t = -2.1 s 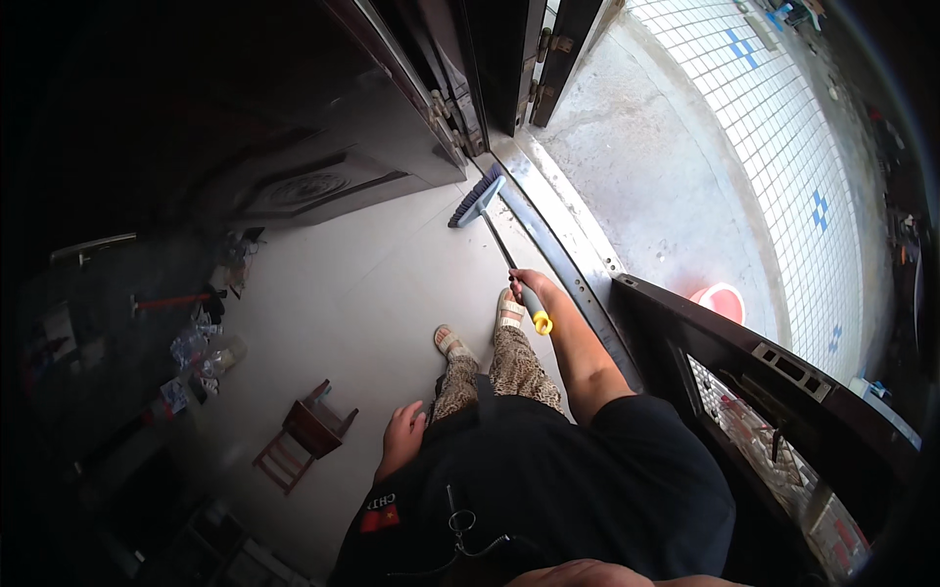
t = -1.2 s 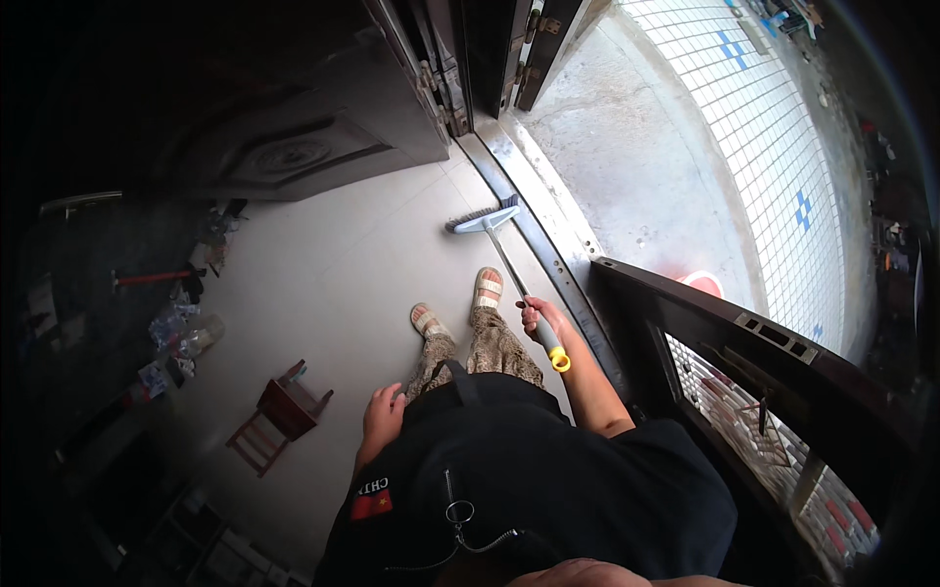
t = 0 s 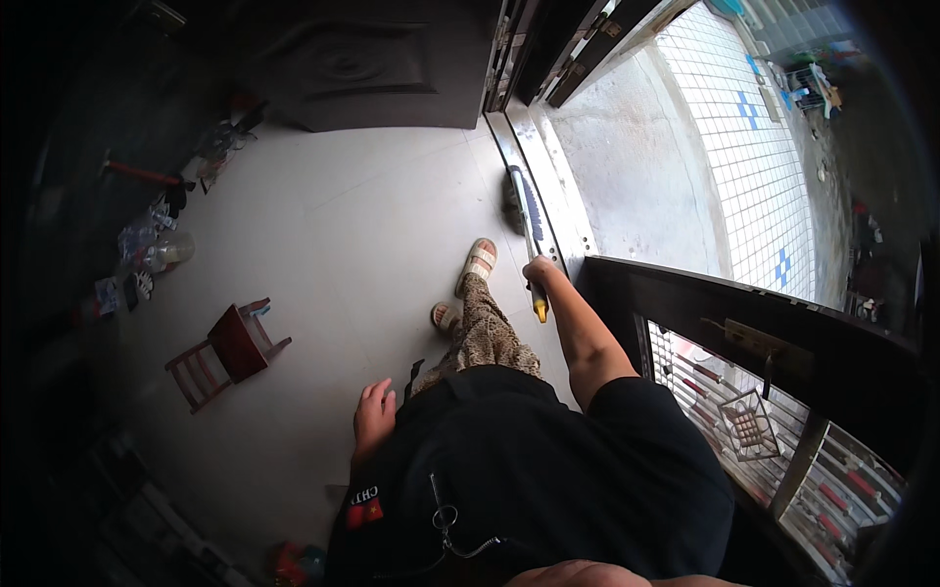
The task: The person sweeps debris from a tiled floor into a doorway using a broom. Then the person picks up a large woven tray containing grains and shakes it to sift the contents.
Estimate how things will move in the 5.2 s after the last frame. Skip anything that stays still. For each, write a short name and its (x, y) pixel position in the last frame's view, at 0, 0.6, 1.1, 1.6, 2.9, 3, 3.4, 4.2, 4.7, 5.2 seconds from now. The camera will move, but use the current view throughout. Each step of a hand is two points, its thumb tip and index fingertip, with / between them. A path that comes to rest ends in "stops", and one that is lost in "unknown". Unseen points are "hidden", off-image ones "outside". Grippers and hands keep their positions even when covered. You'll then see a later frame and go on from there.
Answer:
blue broom with yellow-tipped handle: (530, 241) (545, 223) (526, 296) (544, 192) (550, 245) (553, 250) (539, 257) (501, 292) (462, 316) (582, 233)
left hand: (392, 392)/(389, 378) (399, 403)/(393, 390) (451, 381)/(446, 370) (475, 397)/(468, 390) (493, 394)/(483, 383) (494, 397)/(485, 387) (482, 403)/(475, 391) (394, 421)/(391, 409) (401, 410)/(399, 398) (425, 386)/(422, 375)
right hand: (533, 275)/(534, 284) (519, 277)/(522, 284) (553, 313)/(545, 298) (567, 230)/(565, 228) (566, 284)/(570, 287) (568, 293)/(572, 295) (544, 286)/(549, 293) (500, 318)/(500, 323) (496, 354)/(503, 355) (575, 271)/(581, 276)

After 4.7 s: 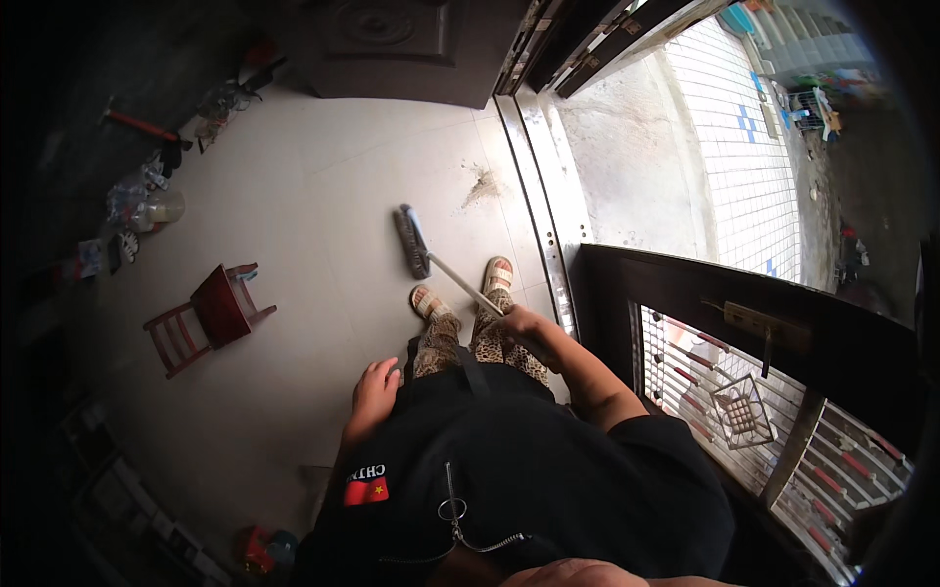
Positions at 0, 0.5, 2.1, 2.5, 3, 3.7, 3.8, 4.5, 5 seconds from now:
blue broom with yellow-tipped handle: (463, 283) (586, 215) (469, 191) (522, 163) (527, 231) (562, 164) (570, 167) (496, 139) (486, 128)
left hand: (396, 373)/(394, 360) (425, 347)/(421, 336) (391, 199)/(393, 192) (326, 161)/(332, 156) (373, 130)/(378, 128) (417, 74)/(422, 76) (420, 61)/(426, 64) (373, 43)/(381, 44) (373, 48)/(381, 51)
right hand: (495, 324)/(502, 326) (577, 250)/(582, 256) (462, 218)/(466, 223) (506, 168)/(507, 172) (500, 240)/(499, 244) (527, 165)/(526, 167) (507, 165)/(506, 166) (457, 160)/(453, 168) (456, 146)/(448, 159)

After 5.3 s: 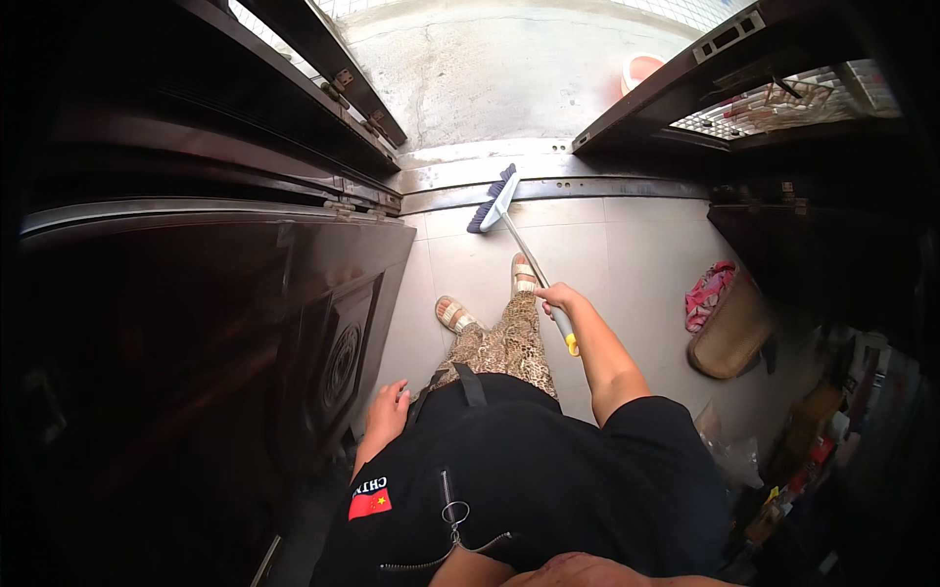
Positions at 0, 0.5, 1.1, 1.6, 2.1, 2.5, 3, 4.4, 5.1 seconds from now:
blue broom with yellow-tipped handle: (524, 249) (604, 298) (572, 233) (539, 205) (501, 197) (504, 240) (453, 237) (552, 292) (530, 268)
left hand: (407, 394)/(405, 383) (414, 380)/(411, 368) (429, 360)/(426, 348) (430, 364)/(427, 353) unknown
right hand: (531, 292)/(541, 302) (589, 333)/(591, 336) (565, 290)/(565, 292) (543, 257)/(546, 260) (496, 226)/(498, 228) (495, 267)/(496, 268) (471, 274)/(479, 275) (542, 313)/(545, 322) (514, 288)/(514, 290)

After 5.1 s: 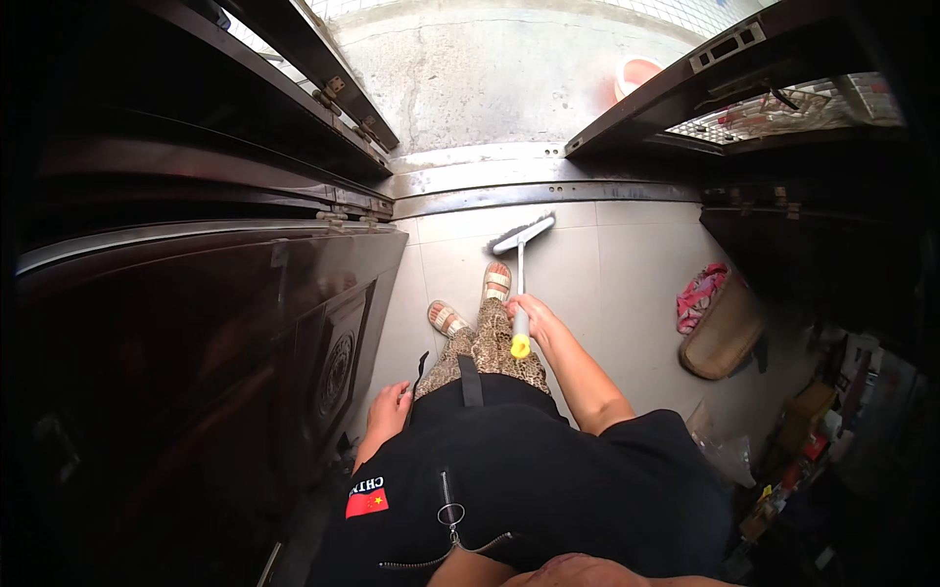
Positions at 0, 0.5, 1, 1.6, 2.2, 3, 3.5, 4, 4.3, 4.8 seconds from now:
blue broom with yellow-tipped handle: (521, 279) (511, 274) (516, 265) (512, 242) (469, 226) (446, 224) (458, 232) (467, 212) (487, 180) (492, 152)
left hand: (407, 394)/(405, 383) (410, 394)/(407, 385) (405, 398)/(402, 389) (407, 396)/(404, 386) (406, 398)/(403, 389) (398, 402)/(396, 393) (449, 364)/(444, 358) (485, 322)/(479, 318) (489, 318)/(482, 315) (491, 315)/(484, 312)
right hand: (506, 298)/(506, 300) (498, 311)/(497, 312) (508, 317)/(508, 317) (515, 297)/(512, 297) (474, 267)/(475, 267) (457, 277)/(463, 278) (492, 254)/(498, 252) (509, 227)/(515, 226) (521, 210)/(525, 214) (517, 177)/(523, 180)

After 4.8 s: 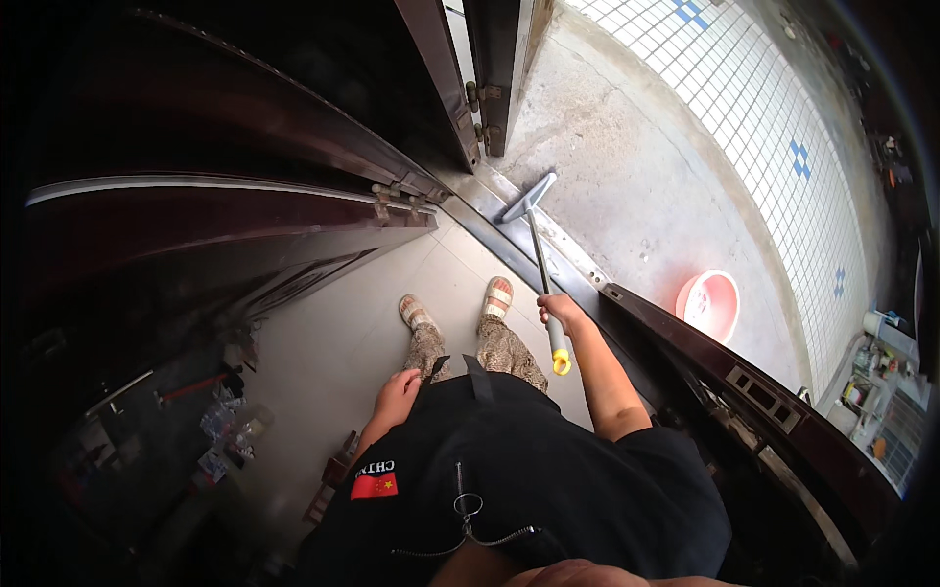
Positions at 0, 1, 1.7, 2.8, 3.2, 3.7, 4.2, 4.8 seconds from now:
blue broom with yellow-tipped handle: (542, 264) (563, 289) (570, 257) (590, 222) (593, 224) (604, 229) (616, 236) (649, 247)
left hand: (419, 380)/(418, 371) (430, 399)/(430, 389) (435, 423)/(434, 414) (529, 346)/(524, 340) (533, 342)/(527, 336) (536, 336)/(530, 330) (534, 327)/(529, 321) (513, 297)/(512, 289)
right hand: (538, 300)/(539, 307) (587, 332)/(594, 338) (585, 287)/(588, 296) (607, 253)/(614, 262) (619, 257)/(627, 267) (631, 264)/(640, 273) (641, 270)/(647, 271) (643, 279)/(645, 289)

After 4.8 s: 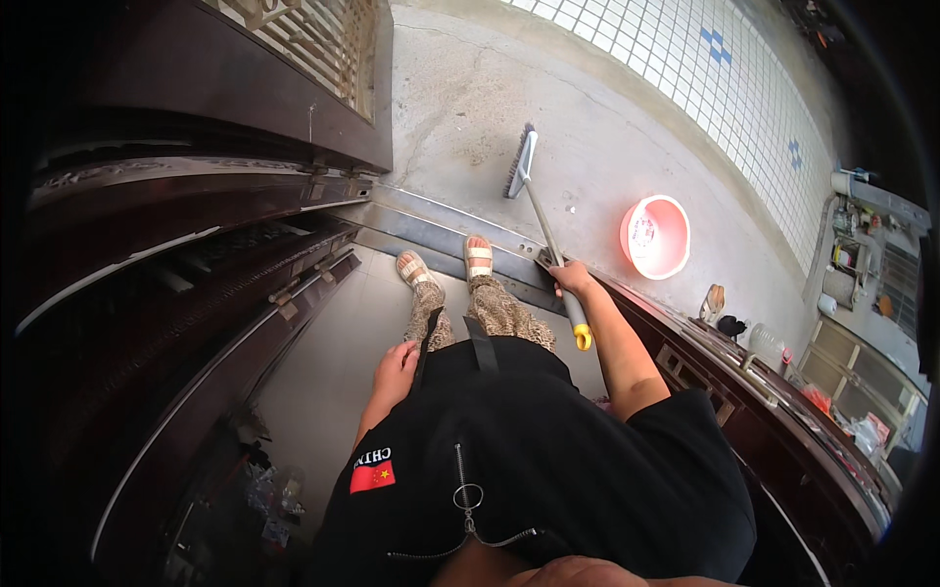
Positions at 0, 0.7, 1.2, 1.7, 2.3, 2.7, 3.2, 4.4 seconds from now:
blue broom with yellow-tipped handle: (548, 233) (540, 271) (517, 223) (573, 219) (641, 199) (580, 131) (493, 76) (506, 41)
left hand: (414, 353)/(413, 343) (362, 351)/(362, 340) (351, 342)/(352, 332) (336, 321)/(336, 312) (426, 242)/(424, 236) (442, 229)/(439, 225) (457, 244)/(453, 241) (465, 256)/(462, 254)
right hand: (549, 270)/(555, 278) (532, 293)/(533, 300) (519, 235)/(519, 242) (561, 228)/(560, 229) (624, 219)/(622, 222) (580, 154)/(579, 160) (506, 105)/(511, 112) (511, 53)/(509, 60)

